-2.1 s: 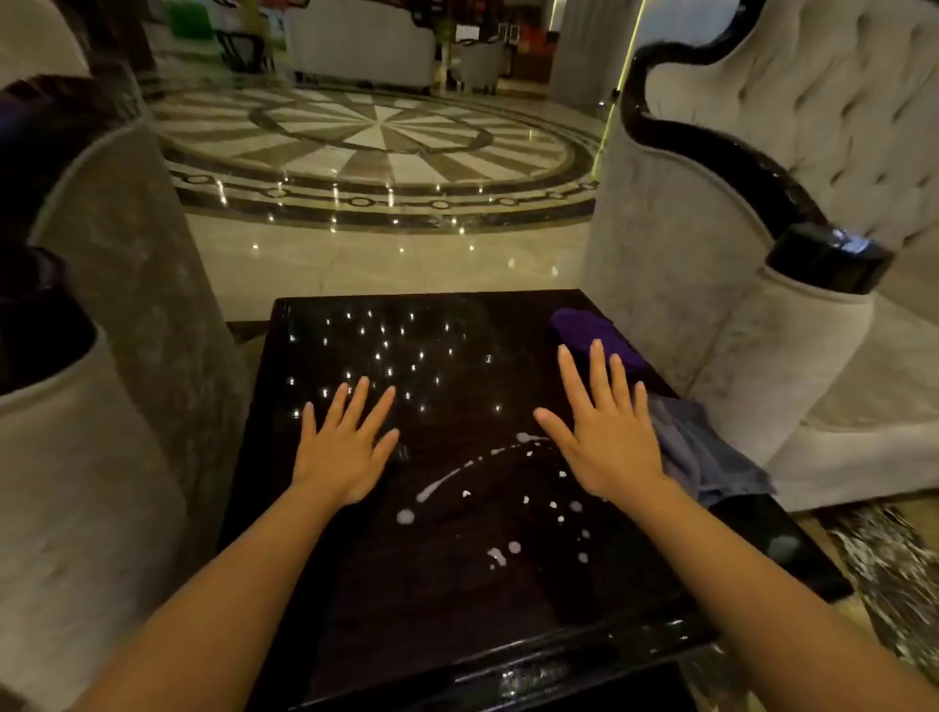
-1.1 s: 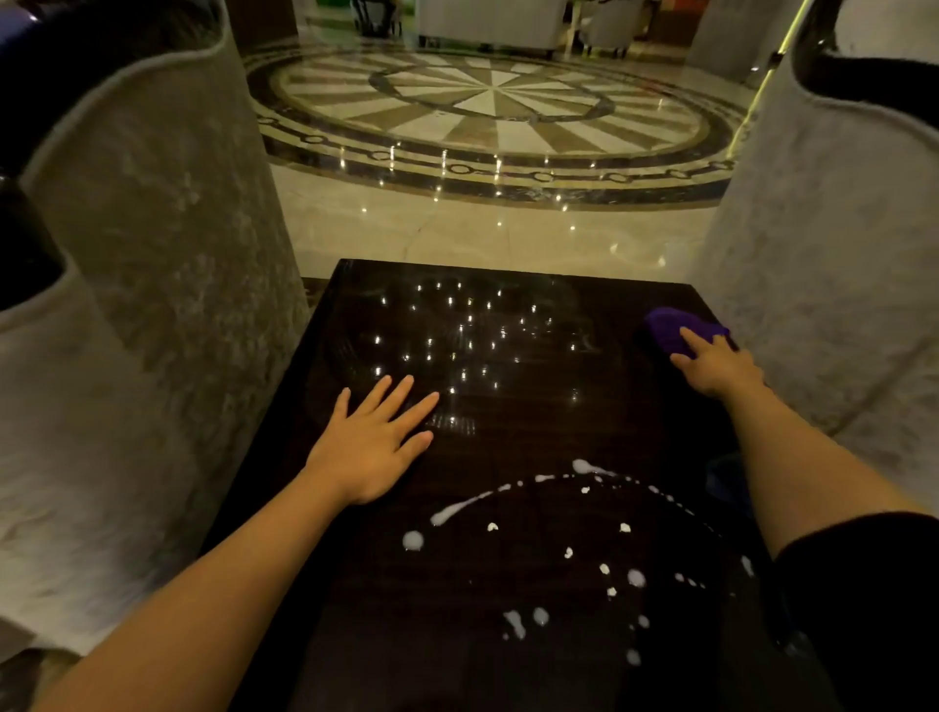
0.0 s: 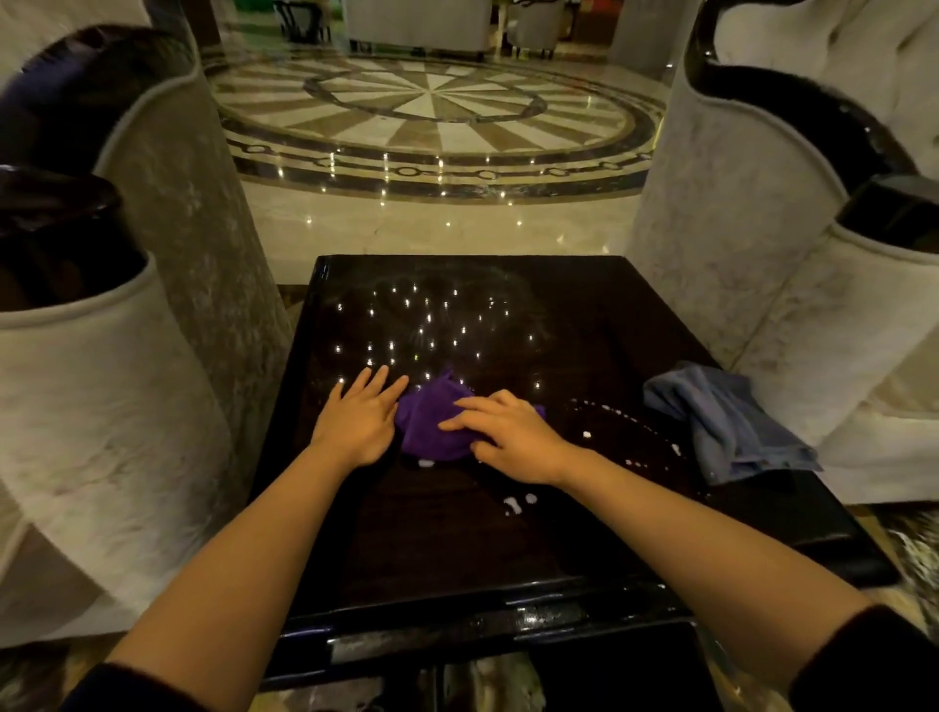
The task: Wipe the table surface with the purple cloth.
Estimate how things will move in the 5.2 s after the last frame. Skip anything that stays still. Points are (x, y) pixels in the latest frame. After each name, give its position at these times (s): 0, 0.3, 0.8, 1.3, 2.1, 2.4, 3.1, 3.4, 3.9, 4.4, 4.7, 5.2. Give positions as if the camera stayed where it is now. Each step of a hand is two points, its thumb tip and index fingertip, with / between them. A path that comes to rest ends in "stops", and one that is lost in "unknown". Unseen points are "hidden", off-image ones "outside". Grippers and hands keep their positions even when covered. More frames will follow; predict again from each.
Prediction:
purple cloth: (446, 418) (456, 486) (569, 661) (586, 365) (601, 415) (577, 466) (570, 630) (565, 612) (617, 525) (701, 462) (626, 485) (545, 624)
left hand: (396, 403)/(401, 369) (406, 429)/(410, 391) (433, 441)/(430, 398) (429, 443)/(425, 401) stops
right hand: (470, 445)/(438, 422) (488, 498)/(451, 482) (600, 653)/(553, 641) (608, 370)/(586, 328) (603, 427)/(596, 393) (575, 479)/(560, 439) (596, 700)/(567, 631) (586, 678)/(570, 612) (634, 573)/(624, 518) (686, 471)/(698, 434) (608, 500)/(615, 455) outside/(534, 654)

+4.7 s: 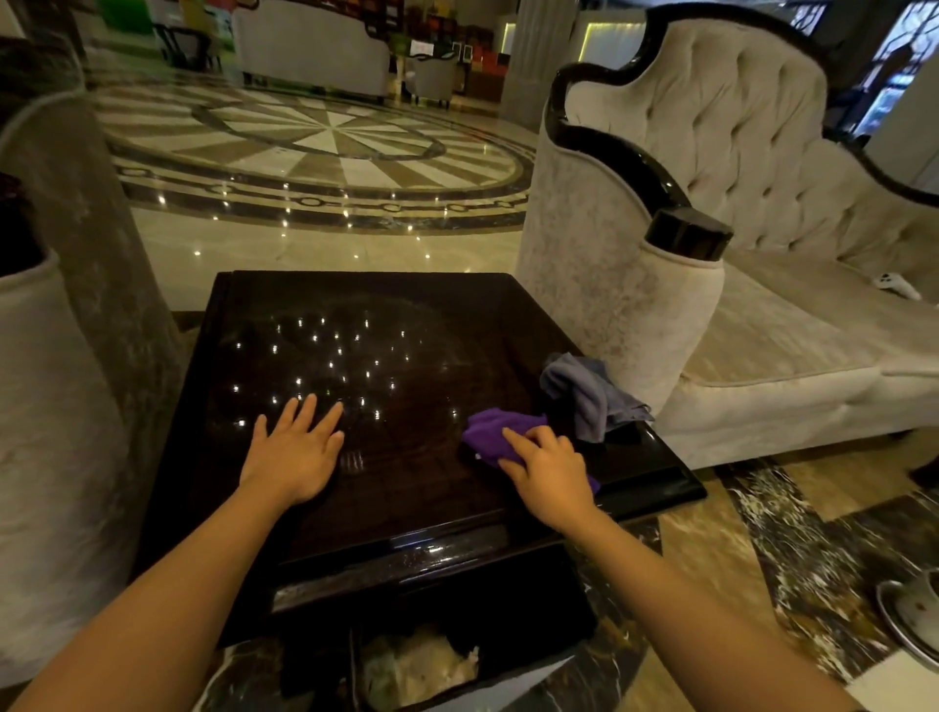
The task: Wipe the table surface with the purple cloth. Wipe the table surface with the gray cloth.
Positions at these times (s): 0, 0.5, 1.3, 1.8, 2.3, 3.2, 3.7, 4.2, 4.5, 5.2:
purple cloth: (509, 439) (448, 552) (501, 444) (520, 280) (516, 307) (529, 321) stops
gray cloth: (590, 395) (590, 395) (590, 395) (590, 395) (590, 395) (577, 380) (525, 378) (410, 390) (383, 450) (548, 394)
left hand: (338, 428)/(333, 397) (340, 427)/(337, 395) (343, 428)/(337, 395) (350, 378)/(342, 349) (346, 380)/(340, 351) (333, 390)/(329, 355) (311, 422)/(303, 390) (312, 423)/(305, 392) (307, 428)/(304, 393) (320, 447)/(314, 411)
right hand: (498, 456)/(502, 421) (469, 640)/(439, 579) (515, 470)/(502, 435) (521, 292)/(524, 276) (510, 314)/(520, 302) (545, 391)/(563, 357) (496, 376)/(502, 349) (385, 407)/(373, 376) (355, 490)/(335, 461) (533, 392)/(510, 382)

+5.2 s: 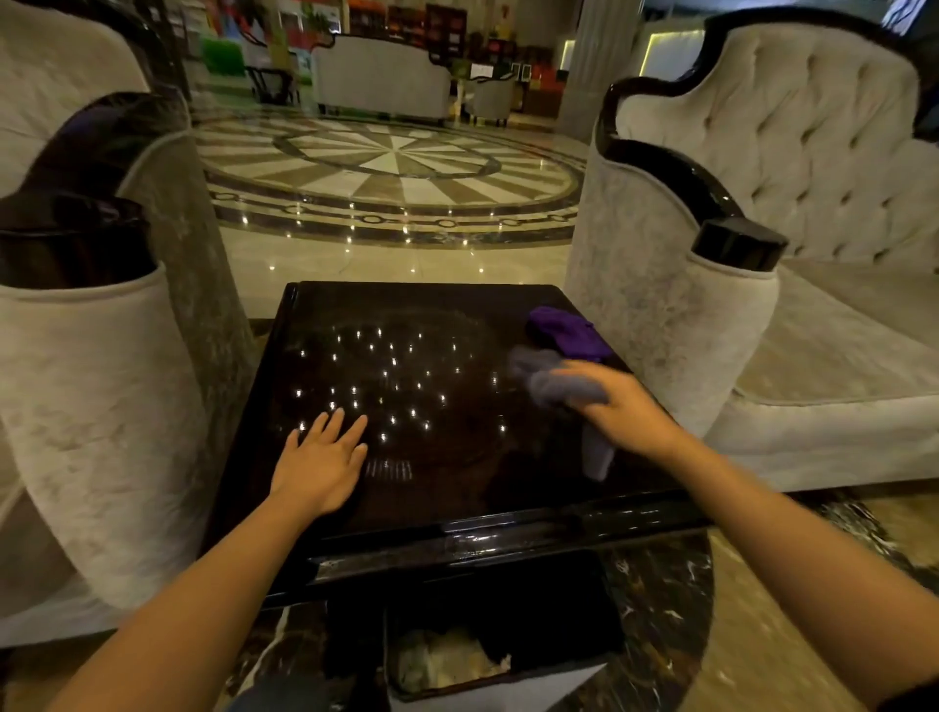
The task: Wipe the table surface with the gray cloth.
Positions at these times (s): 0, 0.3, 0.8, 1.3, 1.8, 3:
gray cloth: (569, 396) (620, 416) (583, 417) (455, 495) (387, 554) (664, 417)
left hand: (362, 441)/(359, 409) (347, 449)/(346, 416) (348, 449)/(347, 417) (346, 452)/(345, 420) (346, 460)/(345, 419) (370, 431)/(364, 399)
right hand: (563, 398)/(540, 388) (610, 411)/(622, 387) (551, 421)/(563, 394) (428, 522)/(419, 480) (380, 579)/(348, 540) (654, 416)/(651, 387)

